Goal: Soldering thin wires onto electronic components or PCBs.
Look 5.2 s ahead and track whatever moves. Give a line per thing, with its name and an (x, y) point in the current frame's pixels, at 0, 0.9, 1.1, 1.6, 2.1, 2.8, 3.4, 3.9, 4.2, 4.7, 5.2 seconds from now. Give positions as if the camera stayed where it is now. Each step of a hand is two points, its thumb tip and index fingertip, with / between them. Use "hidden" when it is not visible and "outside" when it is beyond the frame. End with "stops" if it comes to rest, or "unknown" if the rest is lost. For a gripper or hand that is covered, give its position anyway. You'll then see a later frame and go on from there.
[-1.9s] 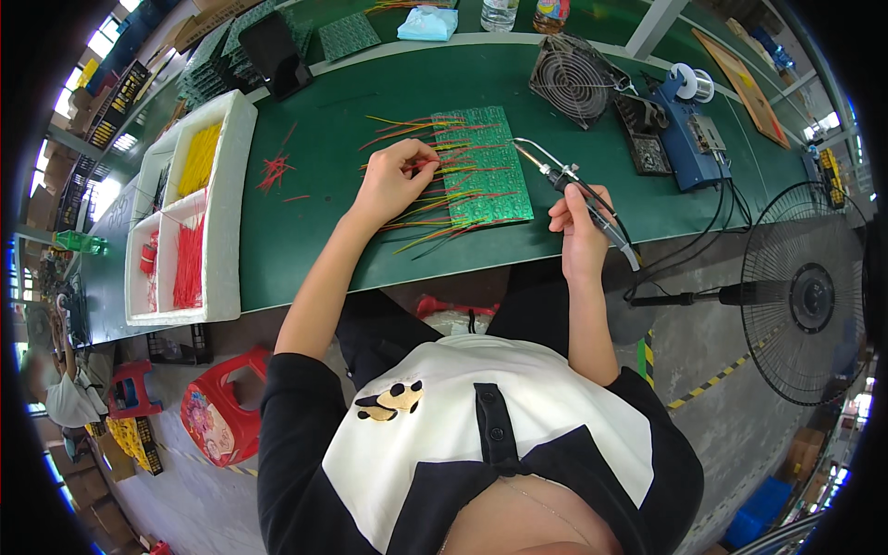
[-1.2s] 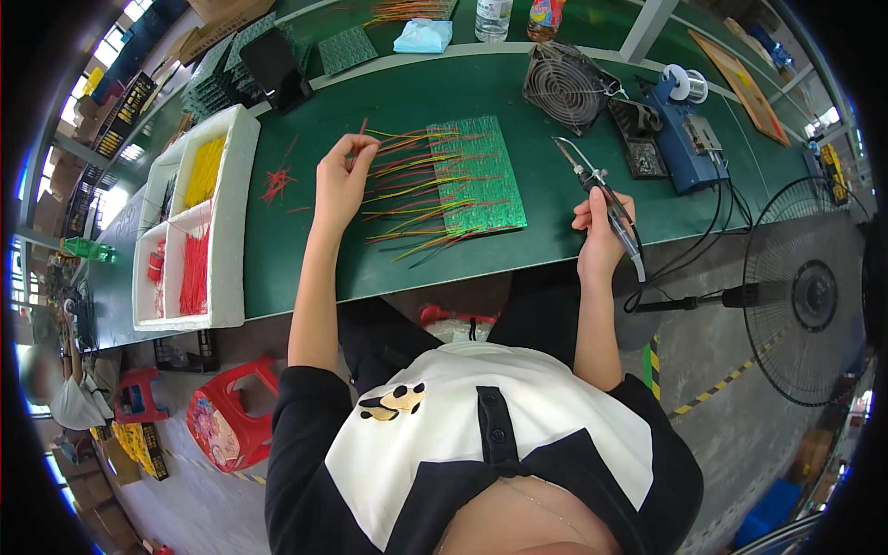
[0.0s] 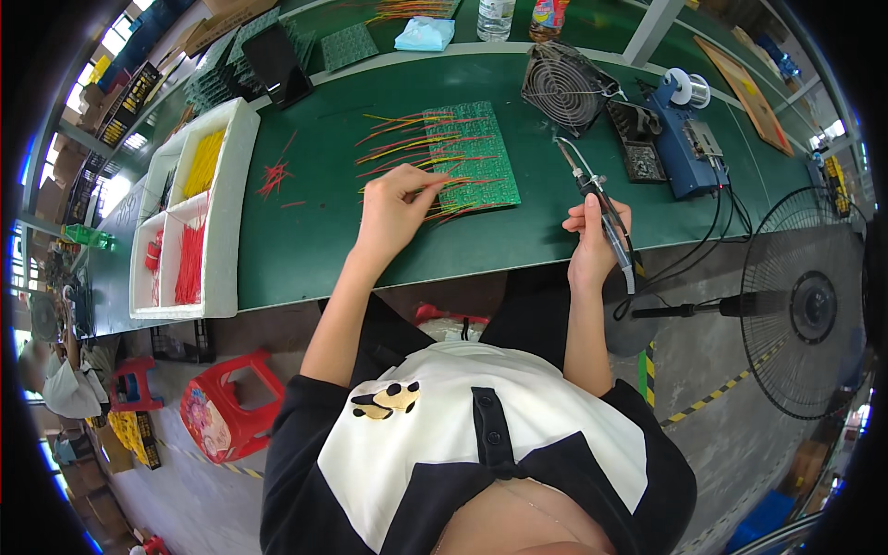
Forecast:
soldering iron with solder feed tube: (599, 205) (571, 208) (564, 212) (553, 213) (548, 214) (566, 208) (606, 207) (606, 206) (605, 205) (581, 218) (569, 228)
thin red wires: (457, 180) (444, 175) (445, 175) (446, 176) (446, 175) (446, 175) (432, 176) (415, 185) (437, 203) (454, 204) (454, 201)
left hand: (436, 187)/(444, 177) (424, 179)/(431, 173) (424, 179)/(431, 174) (423, 181)/(431, 175) (423, 179)/(433, 174) (423, 181)/(432, 174) (423, 190)/(425, 172) (412, 204)/(409, 200) (423, 207)/(421, 203) (438, 212)/(440, 206) (438, 208)/(438, 202)
right hand: (592, 197)/(597, 201) (561, 202)/(566, 204) (551, 204)/(558, 206) (541, 206)/(549, 208) (533, 207)/(541, 211) (560, 201)/(563, 204) (597, 196)/(604, 200) (595, 195)/(602, 198) (595, 196)/(601, 199) (573, 212)/(577, 214) unknown

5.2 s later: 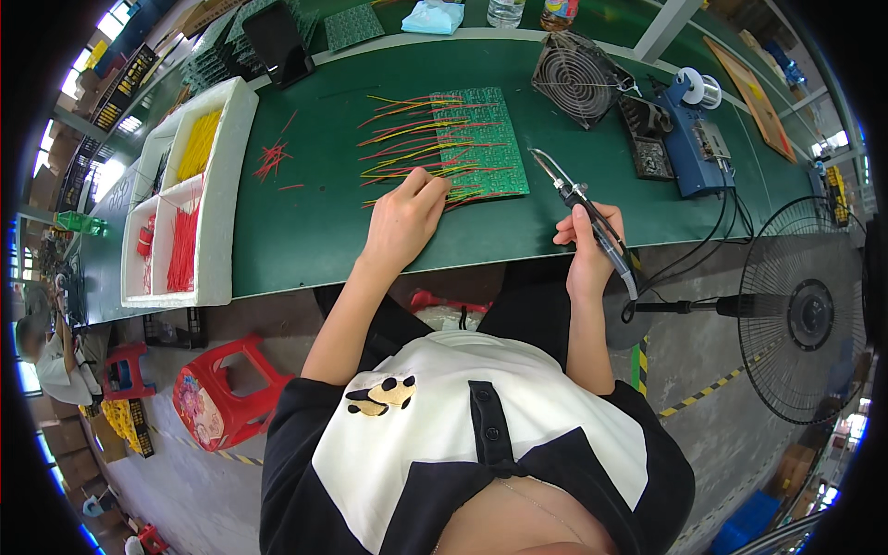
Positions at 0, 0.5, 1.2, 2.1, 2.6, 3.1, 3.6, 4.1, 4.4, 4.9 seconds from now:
soldering iron with solder feed tube: (578, 220) (565, 229) (564, 229) (611, 180) (619, 181) (619, 185) (625, 182) (626, 177) stops
thin red wires: (461, 187) (461, 188) (461, 190) (449, 201) hidden hidden hidden hidden hidden hidden
bunch of thin black wires: hidden hidden hidden hidden hidden hidden (180, 146) (168, 142) (161, 144) (148, 150)

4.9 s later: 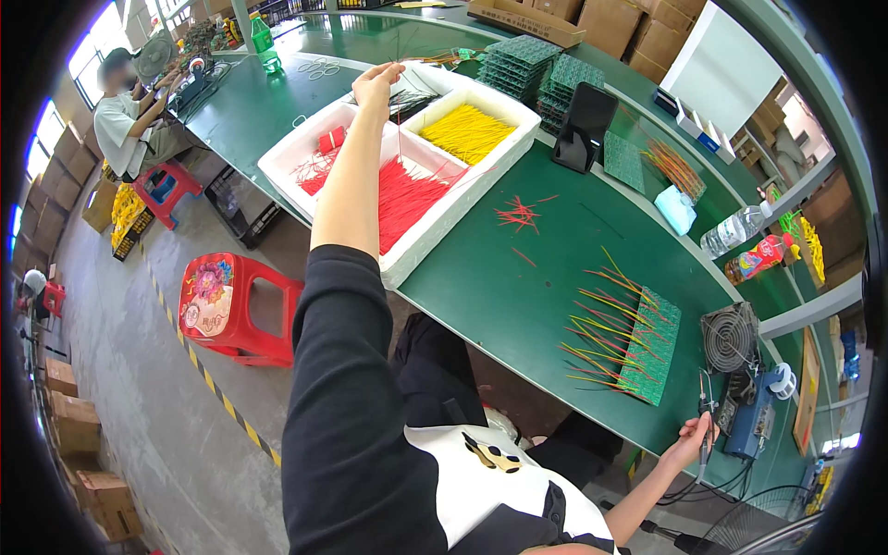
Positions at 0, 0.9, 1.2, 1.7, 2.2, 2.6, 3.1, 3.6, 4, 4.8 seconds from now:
green PCB panel with wires: (649, 345) (649, 345) (649, 345) (649, 345) (649, 345) (649, 345) (649, 345) (649, 345) (649, 345) (626, 371)
bunch of thin black wires: (400, 72) (403, 98) (393, 79) (386, 72) (377, 31) (510, 199) (551, 254) (548, 229) (561, 243) (648, 297)
left hand: (398, 64)/(397, 64) (406, 104)/(400, 102) (395, 78)/(390, 78) (386, 68)/(386, 67) (392, 27)/(390, 34) (528, 199)/(524, 225) (555, 258)/(546, 273) (558, 237)/(557, 244) (568, 247)/(567, 249) (651, 304)/(654, 295)

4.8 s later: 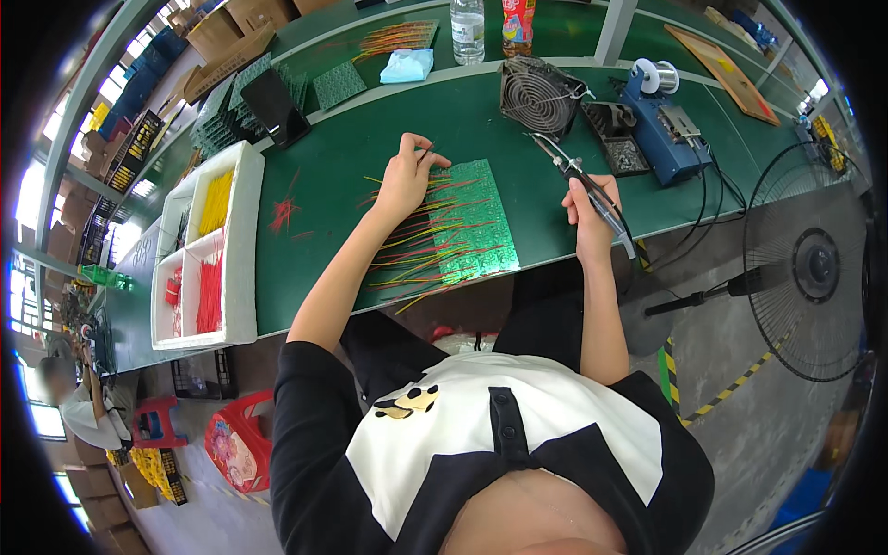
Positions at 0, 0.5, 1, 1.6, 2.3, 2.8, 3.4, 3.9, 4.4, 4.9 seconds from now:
soldering iron with solder feed tube: (586, 187) (582, 183) (580, 183) (577, 190) (558, 198) (546, 207) (544, 208) (576, 191) stops
bunch of thin black wires: (423, 154) (416, 185) (428, 199) (429, 191) (429, 193) (430, 193) (430, 193) (430, 193) (395, 168) (432, 222)
left hand: (431, 155)/(429, 147) (431, 184)/(430, 178) (439, 196)/(433, 192) (440, 188)/(437, 182) (439, 189)/(437, 182) (439, 189)/(439, 183) (439, 189)/(438, 183) (439, 190)/(437, 184) (397, 171)/(392, 171) (445, 220)/(441, 218)
right hand: (574, 181)/(581, 183) (570, 173)/(575, 180) (567, 171)/(574, 178) (564, 179)/(568, 183) (545, 190)/(552, 191) (529, 201)/(537, 203) (527, 203)/(534, 204) (562, 184)/(566, 189) (571, 183)/(576, 189) (569, 183)/(575, 186)

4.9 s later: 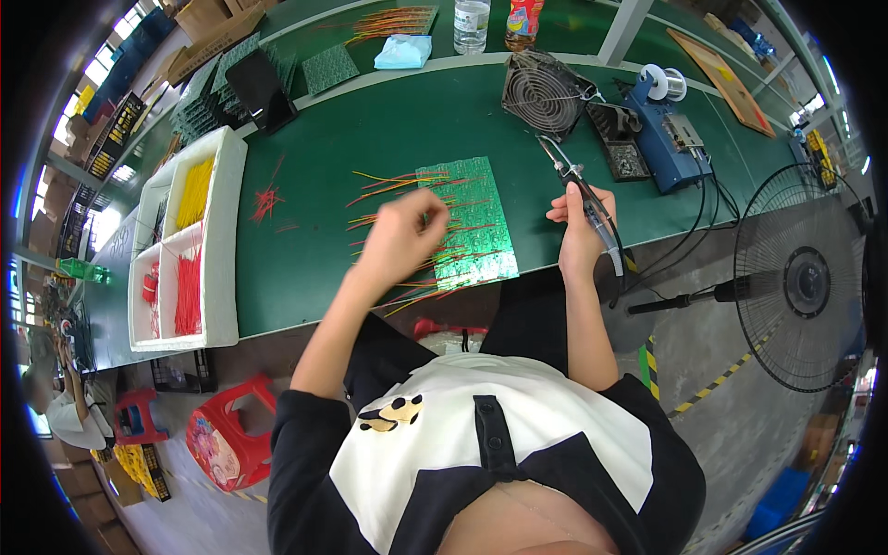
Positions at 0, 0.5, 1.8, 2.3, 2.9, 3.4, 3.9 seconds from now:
soldering iron with solder feed tube: (584, 196) (582, 195) (542, 213) (538, 215) (549, 211) (590, 193) (594, 202)
green PCB panel with wires: (466, 222) (457, 201) stops
bunch of thin black wires: (426, 219) (440, 214) (431, 187) (431, 189) (431, 188) (432, 165) (457, 218)
left hand: (439, 218)/(436, 215) (447, 214)/(443, 208) (440, 188)/(441, 178) (440, 189)/(441, 180) (441, 189)/(441, 179) (425, 169)/(431, 162) (451, 231)/(453, 217)
right hand: (573, 185)/(577, 188) (572, 184)/(576, 189) (527, 208)/(535, 207) (521, 209)/(530, 210) (533, 204)/(541, 207) (581, 184)/(583, 190) (585, 191)/(589, 198)

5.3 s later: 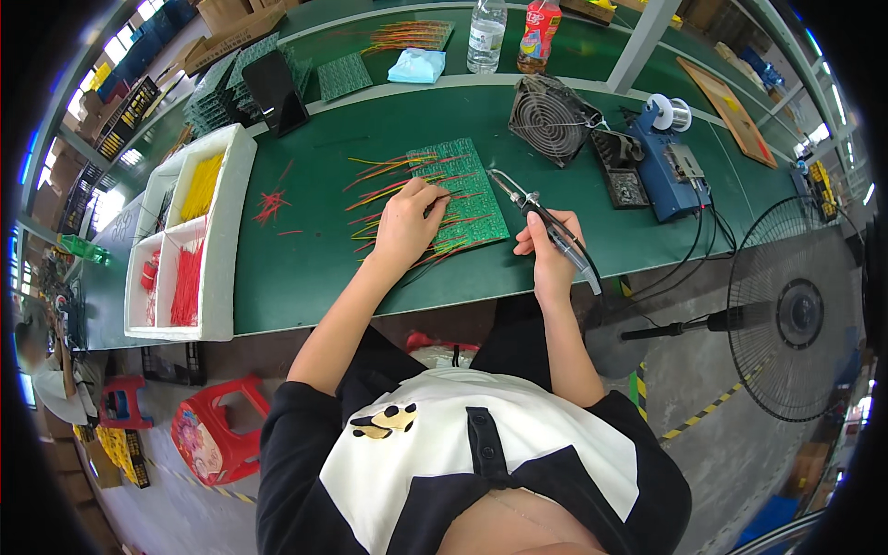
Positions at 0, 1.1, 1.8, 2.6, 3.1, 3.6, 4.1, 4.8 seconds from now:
soldering iron with solder feed tube: (547, 222) (535, 234) (546, 229) (553, 225) (543, 226) (551, 225) (558, 225) (658, 250)
right hand: (533, 215)/(539, 217) (519, 226)/(528, 228) (533, 220)/(539, 224) (543, 216)/(545, 222) (531, 218)/(536, 224) unknown

